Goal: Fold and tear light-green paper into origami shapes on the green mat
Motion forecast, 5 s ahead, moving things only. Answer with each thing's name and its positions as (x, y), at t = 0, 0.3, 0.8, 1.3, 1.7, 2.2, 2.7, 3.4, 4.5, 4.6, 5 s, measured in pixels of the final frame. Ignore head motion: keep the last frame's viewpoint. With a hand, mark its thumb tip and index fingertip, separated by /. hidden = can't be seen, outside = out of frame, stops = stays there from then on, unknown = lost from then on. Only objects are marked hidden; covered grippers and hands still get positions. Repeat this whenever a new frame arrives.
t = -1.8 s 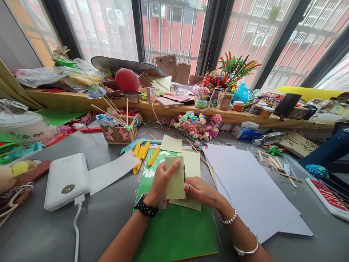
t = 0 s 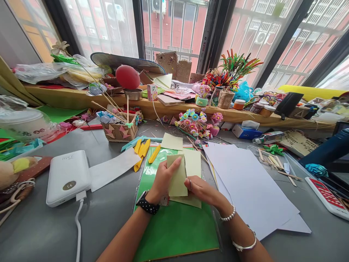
small metal scissors: (188, 179) (187, 178) (188, 178) (188, 177) (189, 177) (188, 176) (189, 176) (189, 174) (202, 159) (205, 157) (204, 160)
left hand: (182, 160)/(181, 166) (182, 159)/(181, 166) (183, 160)/(182, 167) (184, 162)/(183, 168) (184, 161)/(184, 167) (184, 161)/(184, 167) (185, 162)/(185, 168) (185, 162)/(186, 168) (183, 161)/(185, 166) (183, 161)/(184, 166) (188, 165)/(188, 170)
right hand: (185, 179)/(189, 194) (184, 179)/(189, 193) (185, 178)/(190, 192) (186, 179)/(191, 194) (186, 178)/(192, 193) (186, 178)/(192, 192) (187, 178)/(192, 192) (187, 177)/(193, 190) (197, 161)/(197, 173) (200, 164)/(204, 169) (205, 158)/(201, 161)

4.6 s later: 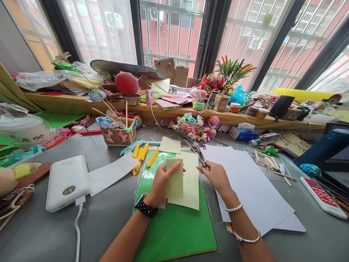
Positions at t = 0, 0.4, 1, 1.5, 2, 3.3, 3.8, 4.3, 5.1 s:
light-green folded paper: (175, 179) (176, 182) (187, 168) (188, 162) (187, 170) (186, 163) (186, 164) (187, 162) (190, 161)
left hand: (180, 164)/(182, 168) (185, 168)/(185, 172) (182, 167)/(182, 169) (179, 164)/(178, 165) (185, 170)/(185, 173) (183, 168)/(185, 165) (175, 164)/(177, 162) (180, 168)/(183, 166) (171, 161)/(174, 157)
right hand: (198, 166)/(202, 172) (202, 160)/(198, 163) (202, 160)/(201, 164) (201, 159)/(201, 164) (191, 171)/(190, 172) (192, 168)/(188, 169) (196, 166)/(192, 167) (196, 166)/(191, 164) (201, 162)/(198, 164)

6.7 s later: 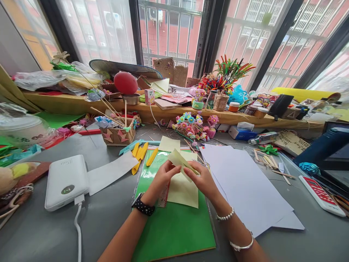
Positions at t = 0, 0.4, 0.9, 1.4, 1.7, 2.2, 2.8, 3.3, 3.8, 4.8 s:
light-green folded paper: (181, 162) (185, 162) (185, 170) (188, 167) (189, 166) (190, 167) (189, 167) (190, 167) (189, 167) (189, 183)
left hand: (182, 166)/(184, 159) (178, 162)/(179, 156) (183, 165)/(183, 160) (187, 167)/(190, 165) (186, 168)/(190, 166) (187, 169)/(191, 168) (187, 170)/(190, 169) (187, 170)/(190, 169) (187, 169)/(190, 168) (185, 166)/(187, 165)
right hand: (185, 170)/(181, 166) (194, 162)/(189, 161) (194, 164)/(191, 162) (195, 167)/(190, 163) (194, 167)/(190, 164) (195, 168)/(189, 165) (195, 168)/(189, 164) (195, 168)/(190, 164) (194, 168)/(189, 163) (194, 165)/(191, 168)

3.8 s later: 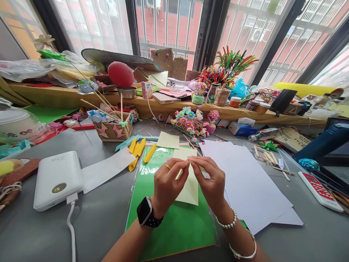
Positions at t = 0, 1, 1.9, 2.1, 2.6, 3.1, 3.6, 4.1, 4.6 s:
light-green folded paper: (189, 164) (189, 181) (188, 179) (188, 180) (188, 176) (187, 178) stops

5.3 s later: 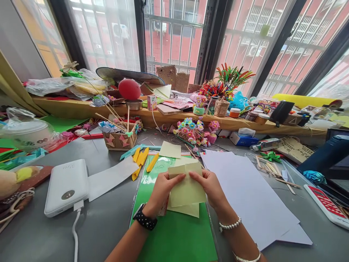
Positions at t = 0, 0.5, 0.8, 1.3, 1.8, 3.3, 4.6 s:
light-green folded paper: (187, 184) (186, 182) (187, 182) (187, 183) (186, 180) (186, 178) (186, 175)

